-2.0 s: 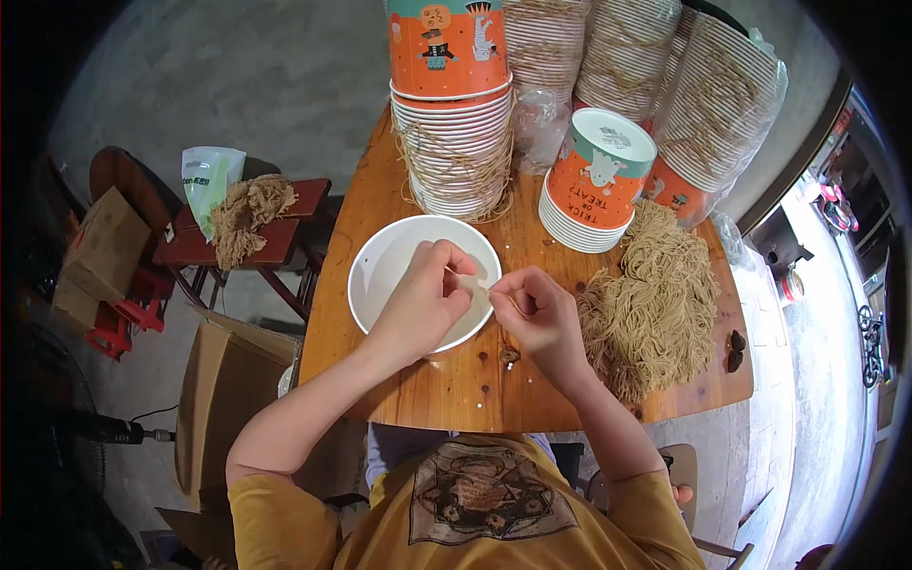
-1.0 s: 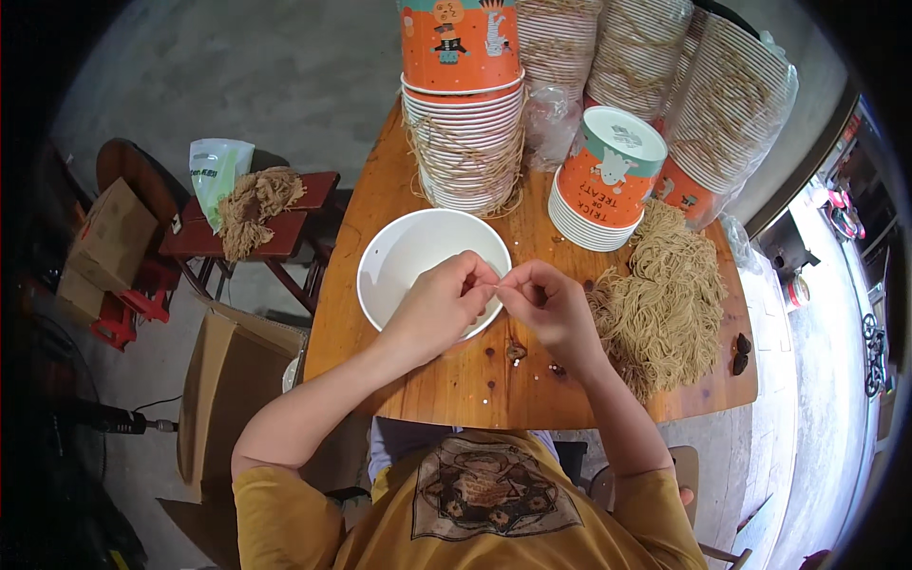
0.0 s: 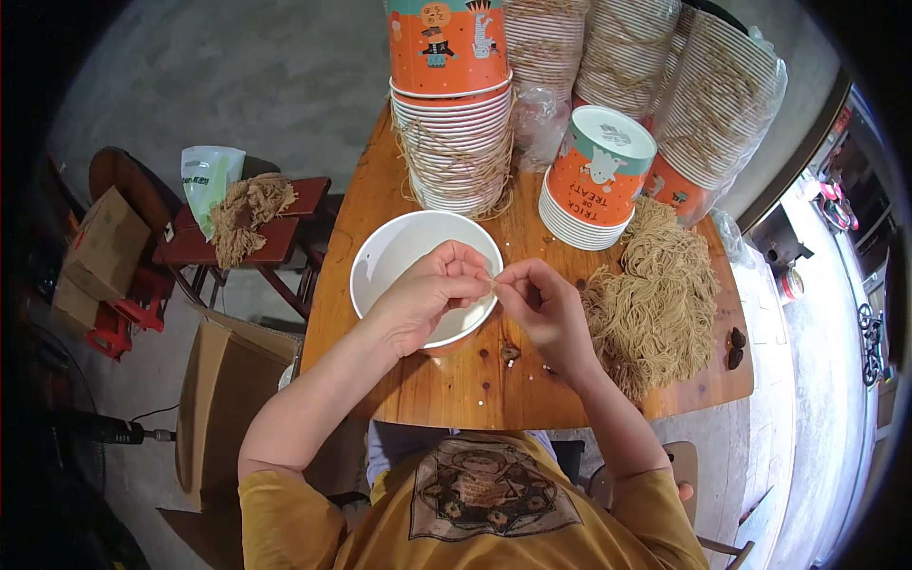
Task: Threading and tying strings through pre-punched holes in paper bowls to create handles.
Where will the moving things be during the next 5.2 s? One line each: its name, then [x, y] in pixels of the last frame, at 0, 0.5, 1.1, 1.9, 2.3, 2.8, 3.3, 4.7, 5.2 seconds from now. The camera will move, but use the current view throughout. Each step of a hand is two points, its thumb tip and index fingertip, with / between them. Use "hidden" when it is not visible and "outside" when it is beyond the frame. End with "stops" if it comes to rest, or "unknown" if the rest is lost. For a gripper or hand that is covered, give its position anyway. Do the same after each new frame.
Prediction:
paper bowl with white inside: [426, 278] [428, 276] [429, 281] [427, 279] [427, 279] [428, 279] [426, 278] [424, 279] [450, 288]
single tan twine string: [492, 282] [496, 279] [506, 281] [503, 287] [506, 284] [509, 287] [500, 293] [486, 347] [498, 285]
left hand: [487, 287]/[481, 264] [495, 294]/[495, 271] [494, 287]/[495, 286] [490, 283]/[486, 281] [490, 276]/[486, 277] [490, 277]/[487, 277] [489, 275]/[479, 274] [473, 344]/[487, 310] [372, 287]/[382, 288]
right hand: [502, 293]/[506, 288] [506, 292]/[508, 280] [514, 275]/[511, 272] [516, 287]/[515, 285] [519, 288]/[519, 282] [518, 285]/[516, 272] [509, 300]/[512, 296] [500, 348]/[493, 340] [625, 287]/[608, 264]

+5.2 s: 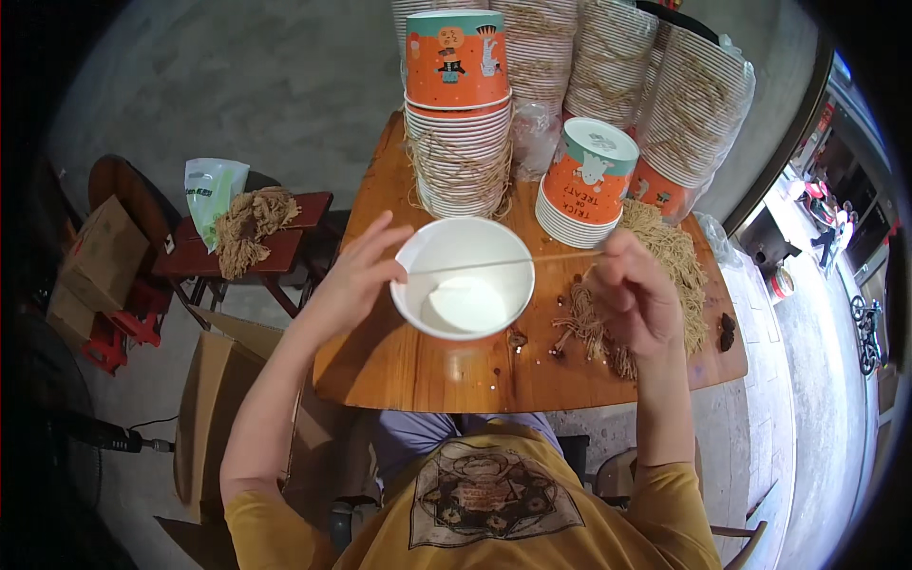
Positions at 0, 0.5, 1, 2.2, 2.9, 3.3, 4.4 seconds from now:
paper bowl with white inside: [462, 279] [439, 296] [439, 286] [434, 272] [446, 278] [462, 280] [471, 287]
single tan twine string: [513, 261] [530, 264] [508, 263] [460, 255] [464, 267] [504, 275] [461, 268]
left hand: [389, 280]/[399, 280] [403, 268]/[416, 260] [471, 348]/[470, 329] [460, 318]/[473, 279] [496, 303]/[493, 307] [503, 271]/[502, 280] [529, 295]/[530, 303]
right hand: [620, 257]/[604, 238] [679, 246]/[663, 235] [578, 278]/[559, 279] [486, 313]/[498, 312] [512, 316]/[515, 311] [542, 319]/[551, 310] [526, 277]/[526, 278]

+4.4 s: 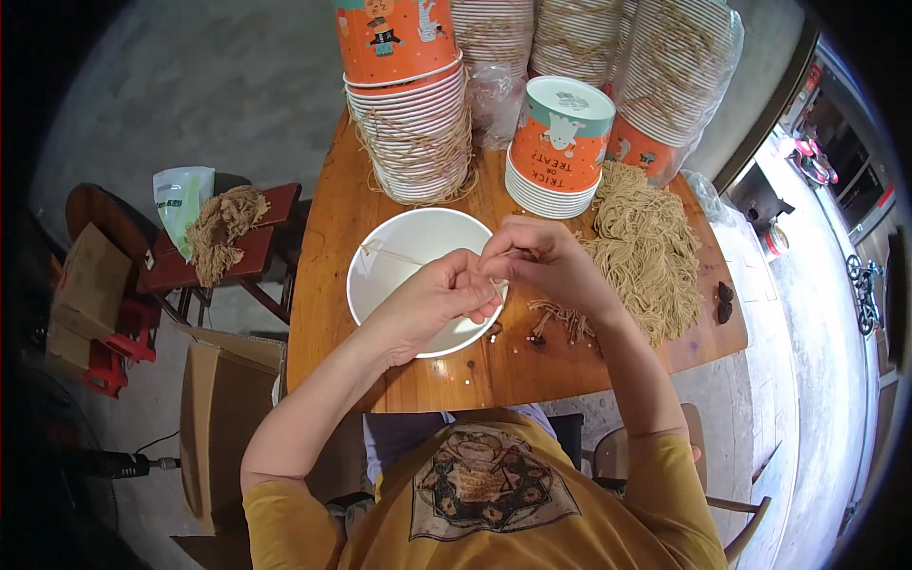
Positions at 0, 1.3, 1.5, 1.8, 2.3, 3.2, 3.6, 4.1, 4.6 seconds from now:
single tan twine string: [415, 261] [413, 260] [416, 261] [415, 257] [510, 271] [413, 263] [398, 256] [386, 258] [390, 257]
left hand: [494, 284]/[496, 291] [510, 282]/[512, 283] [509, 287]/[510, 285] [509, 283]/[508, 281] [506, 286]/[509, 281] [496, 321]/[494, 291] [488, 294]/[482, 269] [486, 285]/[479, 255] [482, 280]/[485, 266]
right hand: [489, 264]/[489, 265] [530, 281]/[526, 289] [532, 276]/[523, 283] [527, 279]/[522, 284] [505, 311]/[514, 296] [525, 286]/[533, 283] [510, 285]/[516, 272] [498, 283]/[501, 269] [499, 274]/[504, 269]

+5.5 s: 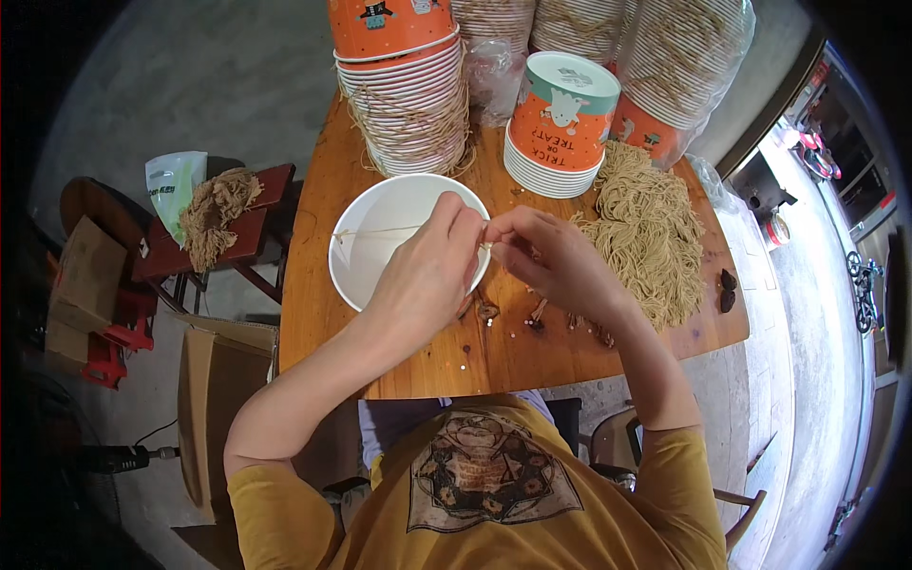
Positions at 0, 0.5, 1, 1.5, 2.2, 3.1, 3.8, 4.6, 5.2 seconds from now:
single tan twine string: [399, 228] [388, 232] [387, 237] [385, 239] [382, 243] stops
left hand: [472, 249]/[466, 240] [485, 257]/[482, 254] [492, 264]/[479, 258] [486, 249]/[481, 236] [478, 259]/[469, 249] [475, 252]/[471, 249] [479, 254]/[474, 252] [479, 241]/[474, 233] [478, 242]/[484, 246]

